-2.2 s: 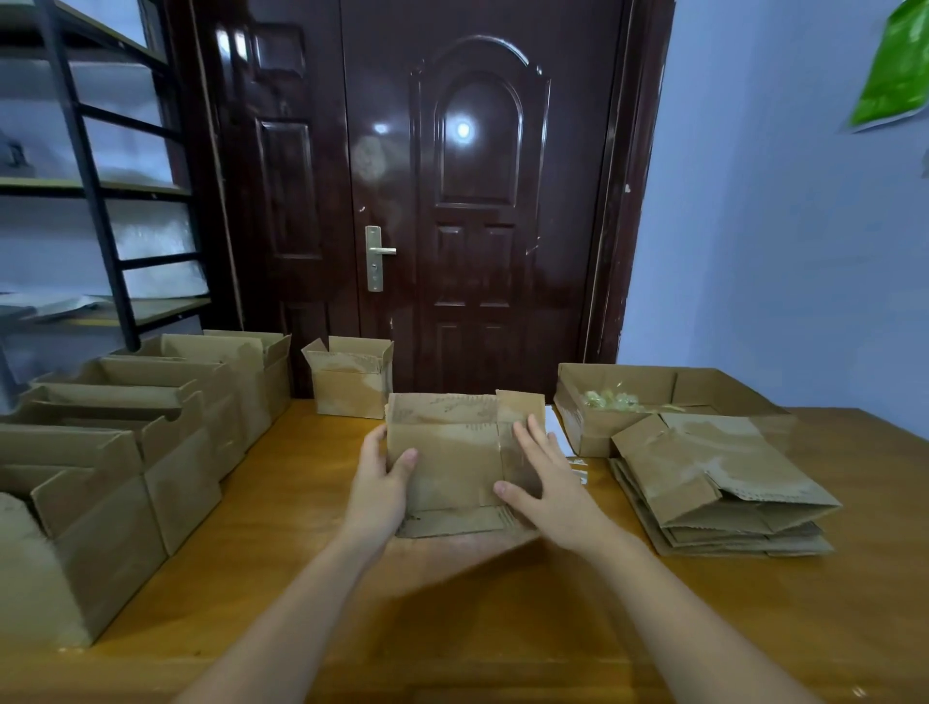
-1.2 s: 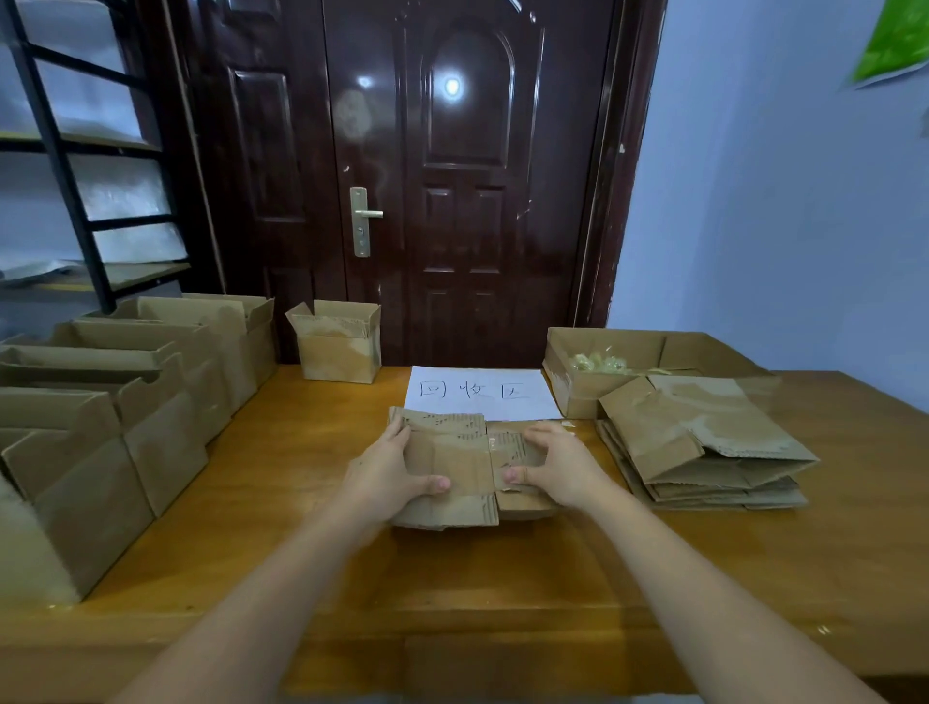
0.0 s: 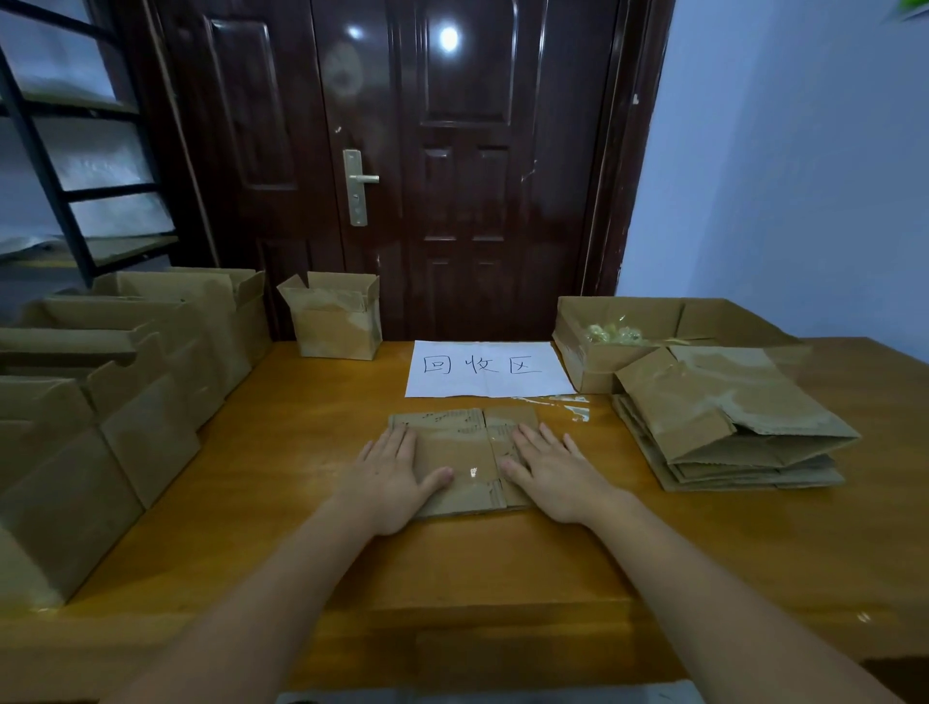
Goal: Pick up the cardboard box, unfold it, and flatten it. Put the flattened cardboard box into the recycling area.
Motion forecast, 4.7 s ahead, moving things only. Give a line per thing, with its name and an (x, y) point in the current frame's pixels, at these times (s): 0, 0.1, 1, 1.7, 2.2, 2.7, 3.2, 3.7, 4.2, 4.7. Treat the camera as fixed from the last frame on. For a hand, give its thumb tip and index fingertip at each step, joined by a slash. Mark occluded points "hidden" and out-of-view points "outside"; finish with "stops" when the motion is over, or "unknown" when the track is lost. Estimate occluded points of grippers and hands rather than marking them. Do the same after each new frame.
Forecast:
flattened cardboard box: (464, 460) (466, 461) (496, 399) (704, 419) (698, 437) (700, 436) (698, 431) (715, 404) stops
left hand: (454, 464)/(412, 422) (453, 463)/(411, 420) (488, 415)/(439, 358) (705, 435)/(648, 390) (709, 437)/(665, 404) (715, 443)/(681, 408) (714, 441)/(681, 405) (605, 387)/(585, 351) (381, 334)/(364, 308) (347, 314)/(330, 286)
right hand: (502, 456)/(514, 424) (502, 456)/(514, 424) (536, 405)/(550, 369) (761, 424)/(759, 403) (744, 425)/(741, 408) (735, 427)/(723, 409) (724, 429)/(724, 405) (640, 367)/(626, 340) (407, 343)/(404, 313) (355, 305)/(346, 297)

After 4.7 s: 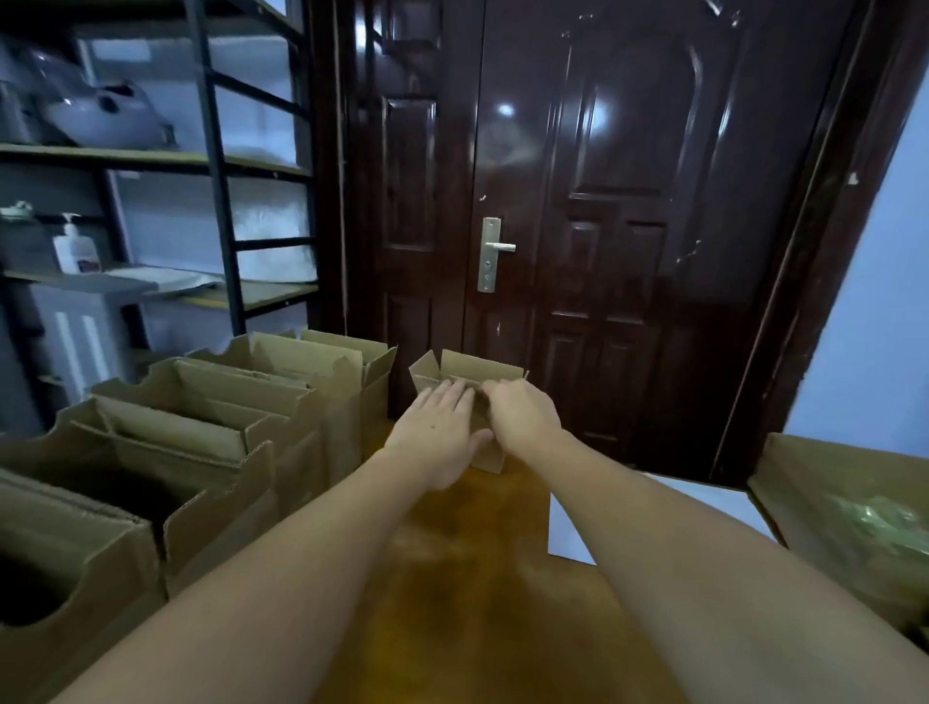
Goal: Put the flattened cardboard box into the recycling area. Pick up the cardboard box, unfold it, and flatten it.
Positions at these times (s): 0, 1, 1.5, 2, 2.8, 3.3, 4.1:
small cardboard box: (472, 406) (647, 649) (661, 646) (650, 646) (675, 616) (674, 618) (731, 652)
left hand: (488, 424)/(470, 381) (653, 649)/(577, 528) outside/(596, 541) (664, 700)/(601, 544) (632, 684)/(532, 562) (618, 676)/(575, 569) (698, 682)/(614, 512)
right hand: (495, 407)/(485, 394) outside/(737, 639) outside/(742, 581) outside/(705, 575) (825, 692)/(872, 619) outside/(793, 607) (824, 694)/(864, 553)

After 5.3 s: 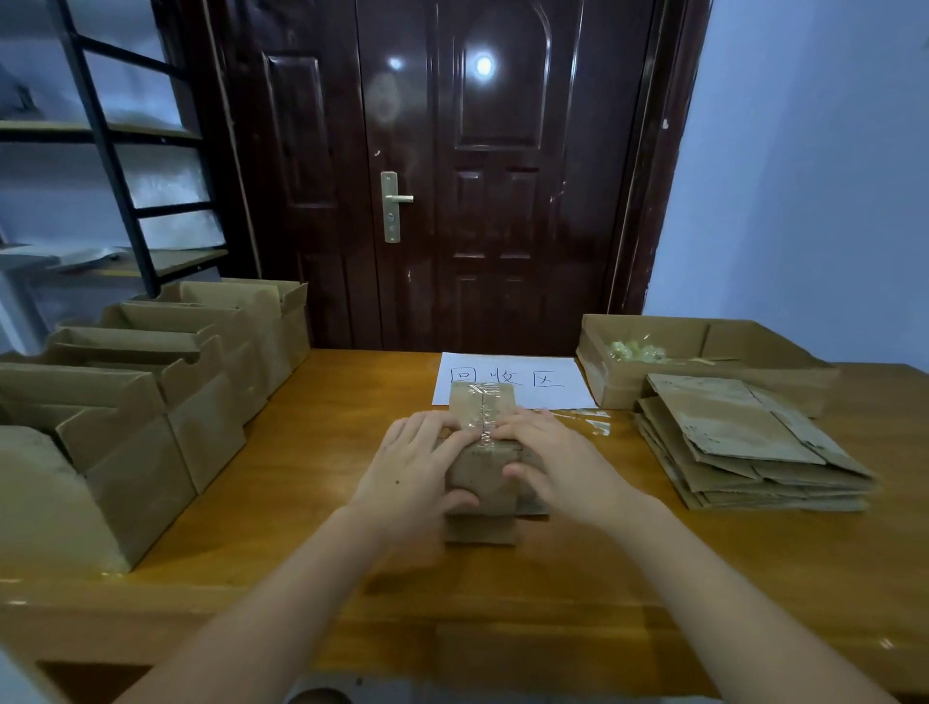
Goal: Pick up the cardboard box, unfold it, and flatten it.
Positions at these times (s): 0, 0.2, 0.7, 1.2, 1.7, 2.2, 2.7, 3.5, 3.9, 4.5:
left hand: (478, 502)/(471, 431) (491, 514)/(485, 432) (493, 497)/(484, 433) (495, 494)/(482, 429) (496, 502)/(494, 425) (483, 487)/(476, 484) (483, 495)/(481, 476) (486, 498)/(481, 492) (491, 490)/(487, 468) (491, 467)/(492, 443)
right hand: (503, 467)/(490, 429) (513, 480)/(495, 428) (499, 498)/(498, 430) (497, 501)/(500, 424) (504, 497)/(510, 500) (496, 508)/(497, 478) (504, 483)/(503, 485) (507, 488)/(499, 473) (509, 469)/(498, 464) (512, 461)/(508, 452)

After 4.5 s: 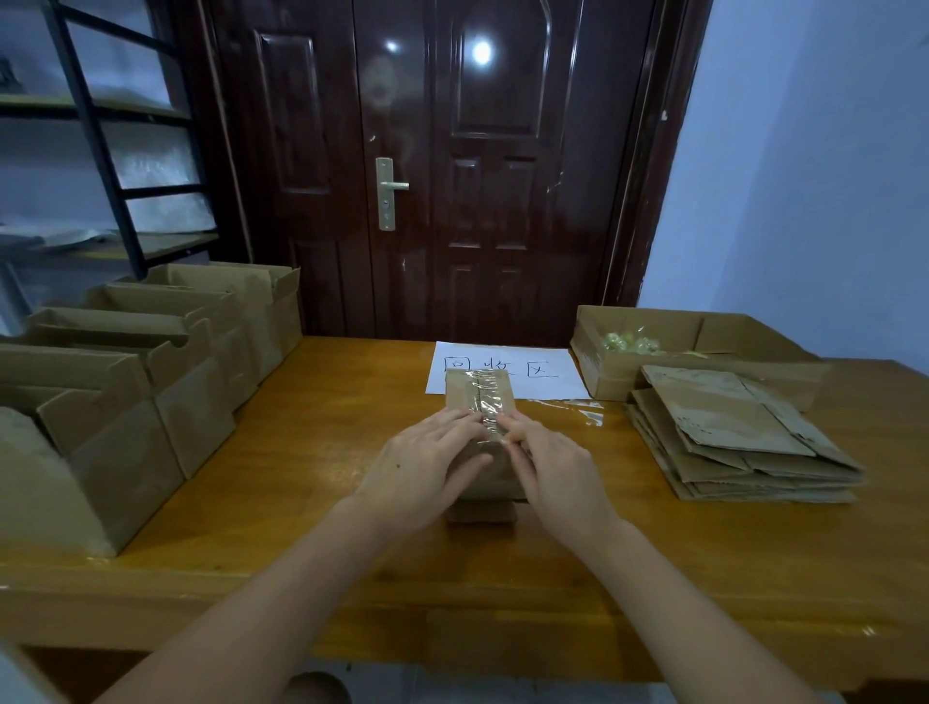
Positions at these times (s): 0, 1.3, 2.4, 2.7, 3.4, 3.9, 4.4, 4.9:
small cardboard box: (483, 443) (484, 443) (487, 441) (504, 446) (502, 458) (500, 454) (501, 453) (506, 447)
strip of clear packing tape: (488, 402) (487, 402) (489, 399) (501, 391) (471, 408) (483, 398) (541, 392) (508, 392)
left hand: (485, 455)/(486, 431) (479, 435)/(481, 434) (510, 479)/(479, 412) (508, 454)/(458, 386) (494, 457)/(453, 379) (491, 455)/(451, 378) (489, 455)/(458, 379) (487, 452)/(463, 380)
right hand: (505, 449)/(502, 440) (500, 450)/(494, 427) (487, 436)/(482, 424) (464, 417)/(469, 438) (465, 390)/(472, 405) (460, 400)/(461, 395) (469, 392)/(474, 401) (513, 379)/(513, 392)

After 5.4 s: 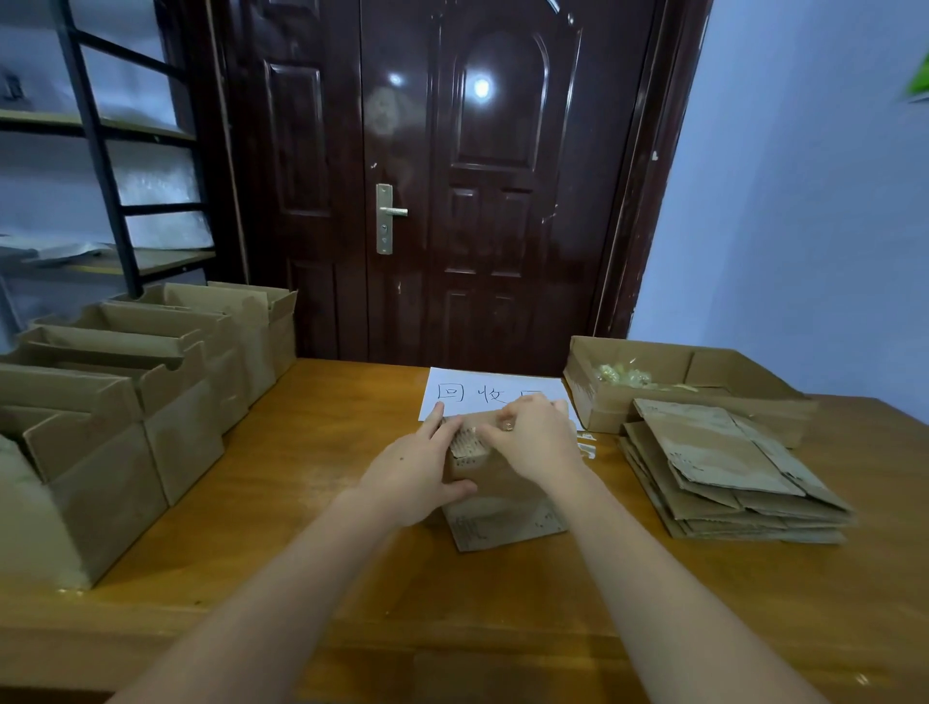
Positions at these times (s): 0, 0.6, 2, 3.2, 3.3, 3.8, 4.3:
strip of clear packing tape: (507, 424) (516, 415) (559, 432) (553, 440) stops
left hand: (478, 483)/(460, 409) (472, 474)/(462, 403) (462, 473)/(460, 401) stops
right hand: (481, 420)/(492, 418) (510, 413)/(518, 430) (567, 424)/(565, 434) (559, 437)/(558, 430) (548, 436)/(543, 435) (555, 442)/(544, 437) (554, 455)/(556, 450)

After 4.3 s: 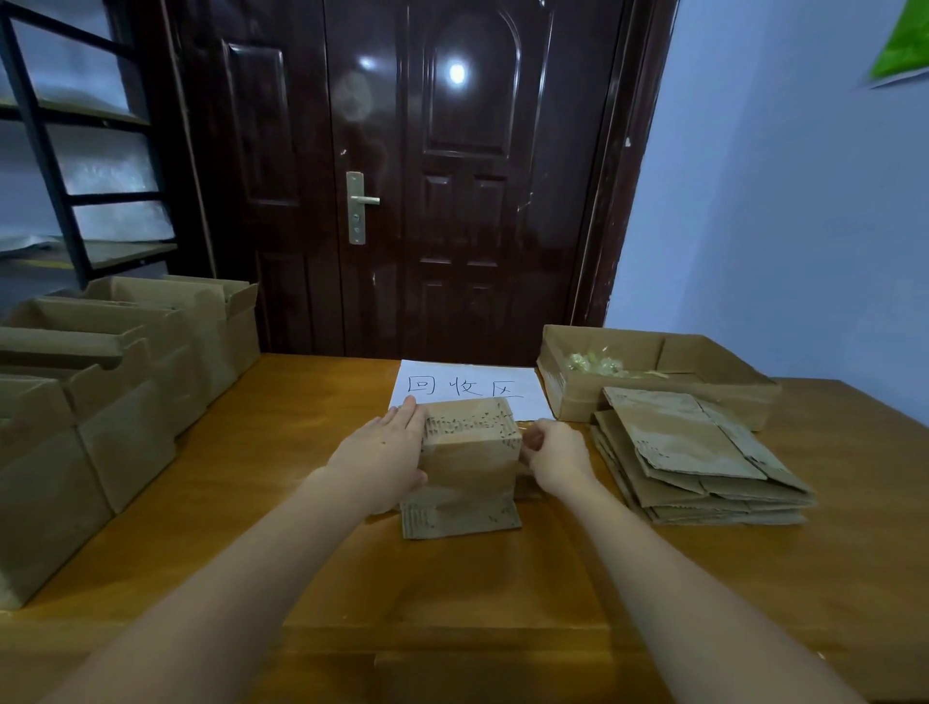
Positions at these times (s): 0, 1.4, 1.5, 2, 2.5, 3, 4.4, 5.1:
small cardboard box: (467, 463) (465, 458) (467, 459) (467, 464) (466, 461) (461, 464) (464, 446) (461, 443)
strip of clear packing tape: (523, 433) (575, 358) (572, 358) hidden hidden hidden hidden hidden
left hand: (428, 470)/(426, 393) (437, 468)/(436, 390) (437, 468)/(435, 390) (459, 465)/(454, 389) (463, 446)/(457, 406) (441, 482)/(465, 460) (473, 476)/(473, 421) (462, 436)/(433, 378)
right hand: (523, 446)/(524, 441) (583, 368)/(577, 367) (587, 369)/(580, 367) (469, 447)/(464, 395) (470, 442)/(461, 392) (482, 463)/(463, 425) (474, 473)/(476, 392) (477, 474)/(470, 401)

